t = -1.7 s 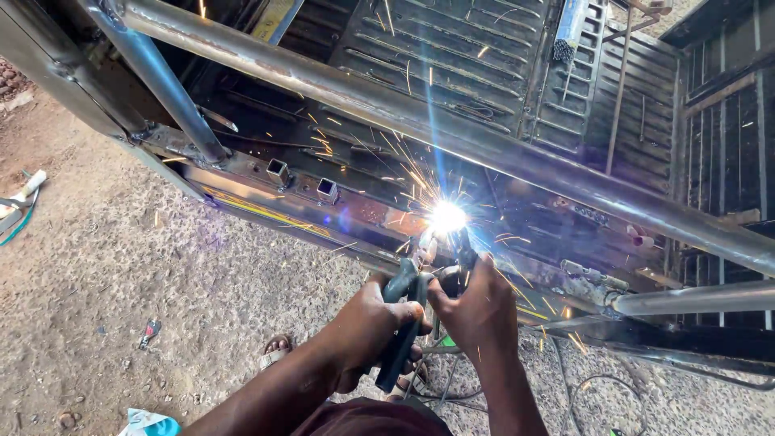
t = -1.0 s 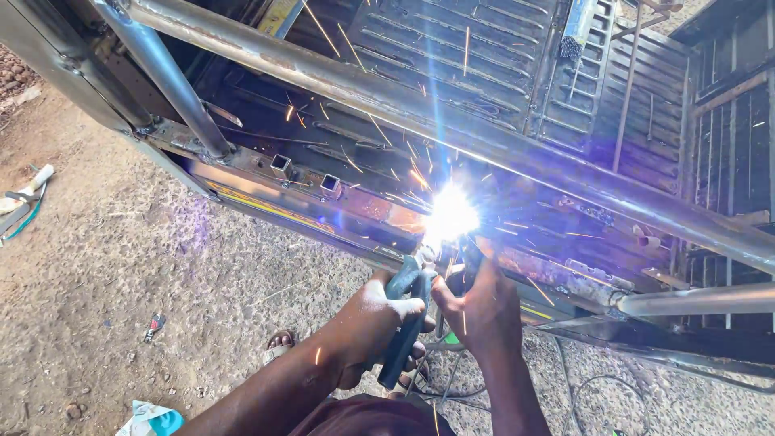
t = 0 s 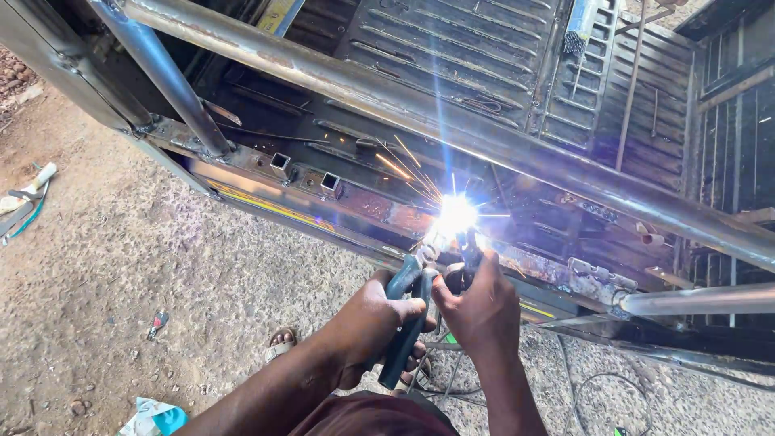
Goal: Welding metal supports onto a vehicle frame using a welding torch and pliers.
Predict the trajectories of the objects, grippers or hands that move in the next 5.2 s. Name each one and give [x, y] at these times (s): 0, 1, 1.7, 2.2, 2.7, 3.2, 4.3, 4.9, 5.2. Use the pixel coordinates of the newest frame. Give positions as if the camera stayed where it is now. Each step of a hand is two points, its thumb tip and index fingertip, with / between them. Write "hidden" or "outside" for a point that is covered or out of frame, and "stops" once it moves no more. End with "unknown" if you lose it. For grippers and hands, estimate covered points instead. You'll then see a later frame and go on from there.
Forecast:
blue-handled pliers: [414, 294] [415, 293] [424, 295] [450, 277] [418, 375] outside hidden [499, 211] [499, 211]
black welding electrode holder: [467, 260] [471, 263] [527, 373] [544, 430] outside outside hidden hidden hidden
long welding rod: [578, 73] [578, 73] [578, 73] [578, 73] [578, 73] [578, 73] [578, 73] [577, 104] [633, 167]
left hand: [419, 303]/[414, 284] [421, 303]/[418, 285] [430, 313]/[431, 305] [442, 320]/[444, 304] [408, 394]/[425, 364] outside [554, 138]/[541, 134] [555, 136]/[544, 137] [750, 177]/[741, 177]
right hand: [431, 276]/[474, 263] [436, 281]/[480, 267] [502, 374]/[506, 357] unknown

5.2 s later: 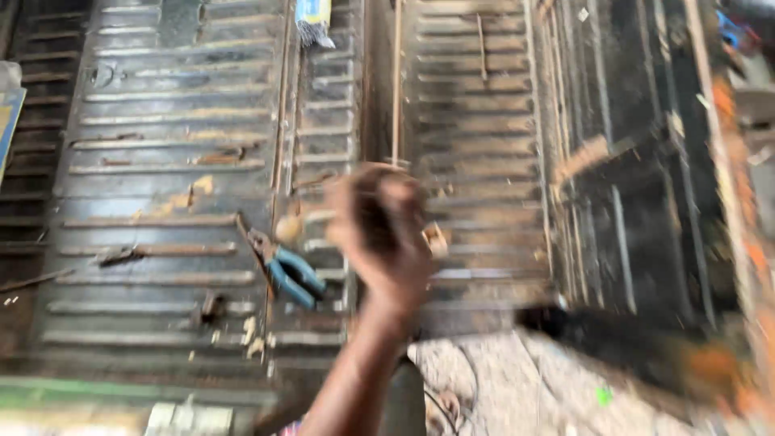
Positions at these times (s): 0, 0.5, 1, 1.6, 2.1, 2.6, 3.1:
blue-handled pliers: [283, 264] [283, 264] [283, 264] [283, 264] [283, 264] [283, 264] [286, 284]
black welding electrode holder: hidden outside outside outside outside outside [507, 432]
long welding rod: [364, 173] outside outside outside outside [509, 392] [437, 334]
left hand: [391, 185]/[399, 179] outside outside outside outside [401, 333]/[381, 307] [318, 297]/[297, 306]

